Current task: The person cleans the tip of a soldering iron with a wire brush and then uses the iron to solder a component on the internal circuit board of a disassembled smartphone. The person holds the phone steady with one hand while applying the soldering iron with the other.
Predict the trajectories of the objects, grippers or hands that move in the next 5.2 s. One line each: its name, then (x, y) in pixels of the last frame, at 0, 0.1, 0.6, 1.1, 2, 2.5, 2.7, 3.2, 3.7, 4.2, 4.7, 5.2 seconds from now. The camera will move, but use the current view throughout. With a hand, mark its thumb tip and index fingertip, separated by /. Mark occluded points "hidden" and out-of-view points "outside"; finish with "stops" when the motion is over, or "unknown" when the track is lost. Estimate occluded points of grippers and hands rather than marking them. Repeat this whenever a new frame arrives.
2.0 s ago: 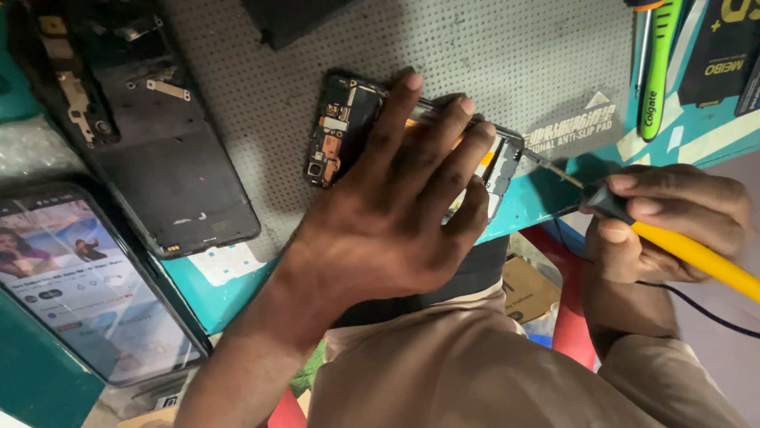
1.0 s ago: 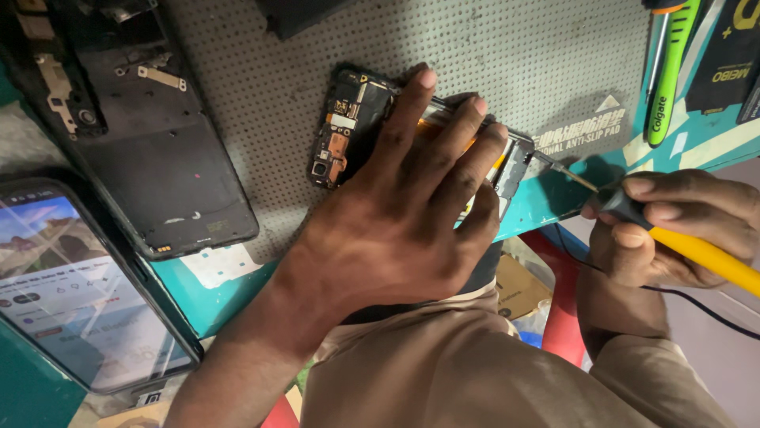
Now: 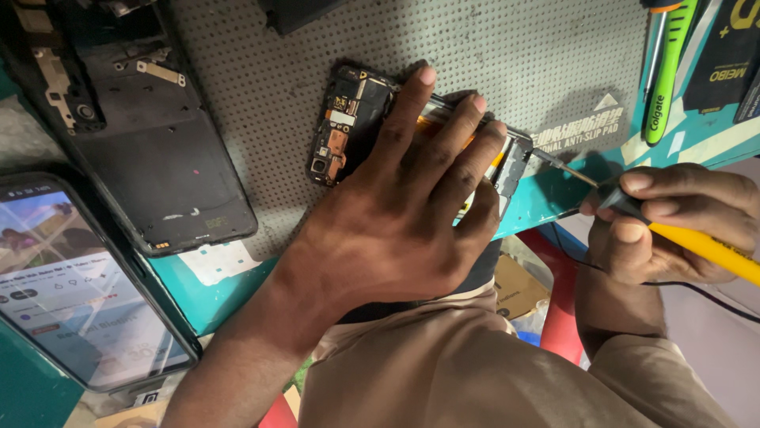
right hand: (629, 223)/(658, 207) (630, 222)/(659, 206) (631, 222)/(653, 196) (632, 220)/(663, 199) (632, 223)/(664, 204) (631, 220)/(660, 192) (632, 220)/(657, 196) (631, 217)/(668, 190) (639, 218)/(665, 190) (641, 218)/(667, 188) (644, 222)/(667, 196) (645, 228)/(662, 196)

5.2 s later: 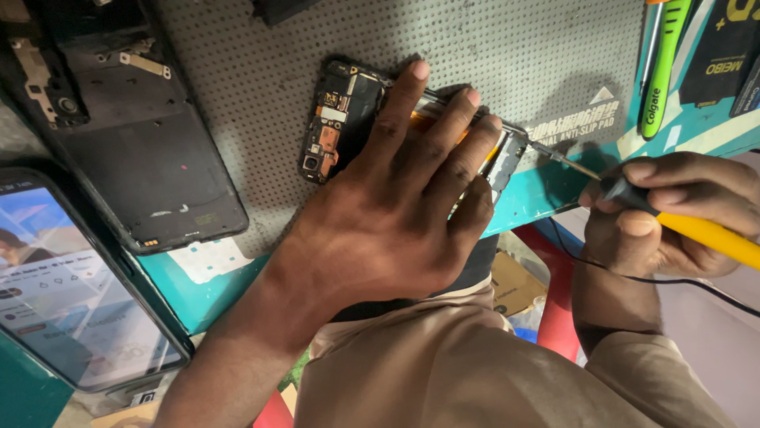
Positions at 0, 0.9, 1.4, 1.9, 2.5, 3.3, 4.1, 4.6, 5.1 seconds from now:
yellow-handled soldering iron: (653, 213) (653, 214) (651, 213) (650, 211) (650, 210) (643, 208) (650, 199) stops
right hand: (638, 222)/(654, 190) (636, 218)/(658, 185) (634, 219)/(650, 187) (631, 218)/(643, 185) (635, 213)/(652, 184) (627, 220)/(647, 188) (627, 207)/(669, 176) stops

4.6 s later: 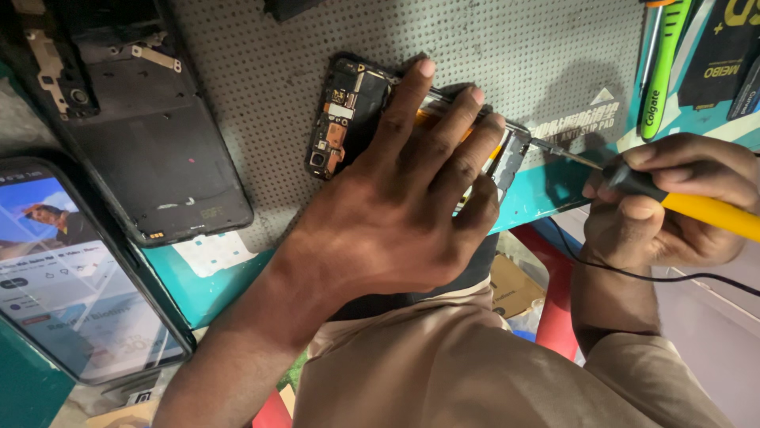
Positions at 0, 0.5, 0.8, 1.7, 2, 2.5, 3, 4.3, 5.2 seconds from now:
yellow-handled soldering iron: (659, 196) (658, 199) (659, 198) (659, 199) (658, 200) (683, 207) (729, 207) (721, 195) (688, 161)
opened smartphone with exposed circuit board: (419, 143) (419, 143) (419, 143) (421, 143) (420, 144) (421, 144) (424, 150) (467, 224) (402, 159)
left hand: (482, 196)/(459, 184) (480, 192)/(458, 182) (480, 188)/(457, 184) (481, 191)/(458, 183) (477, 194)/(459, 184) (473, 193)/(456, 181) (489, 241)/(471, 184) (523, 279)/(549, 213) (493, 242)/(499, 154)
right hand: (636, 209)/(681, 177) (633, 208)/(678, 176) (634, 207)/(679, 178) (634, 207)/(677, 179) (632, 207)/(680, 176) (678, 231)/(700, 191) (709, 223)/(759, 201) (703, 200)/(716, 210) (666, 180)/(668, 148)

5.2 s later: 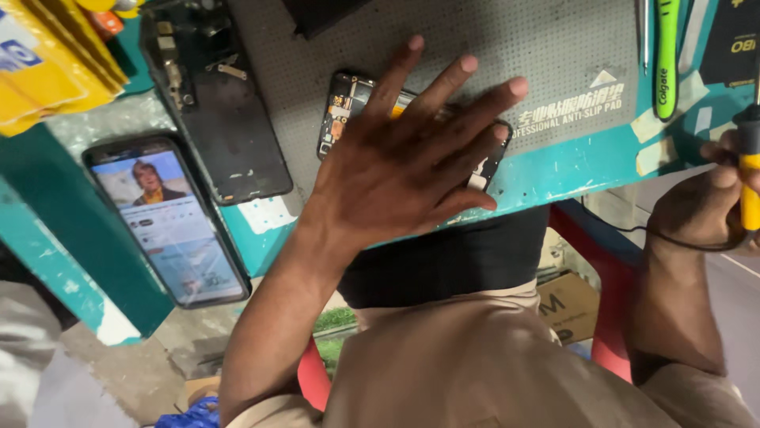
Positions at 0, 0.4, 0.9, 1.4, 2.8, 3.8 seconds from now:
yellow-handled soldering iron: (749, 155) (720, 211) (706, 218) (700, 218) (696, 221) (643, 143)
opened smartphone with exposed circuit board: (413, 134) (403, 104) (397, 108) (397, 102) (401, 110) (416, 113)
left hand: (492, 208)/(497, 130) (476, 165)/(460, 93) (461, 130)/(449, 88) (458, 122)/(452, 82) (449, 120)/(446, 108) (467, 188)/(454, 123)
right hand: (721, 175)/(727, 142) (706, 211)/(727, 183) (712, 242)/(700, 209) (701, 241)/(682, 211) (690, 238)/(687, 216) (622, 160)/(655, 164)

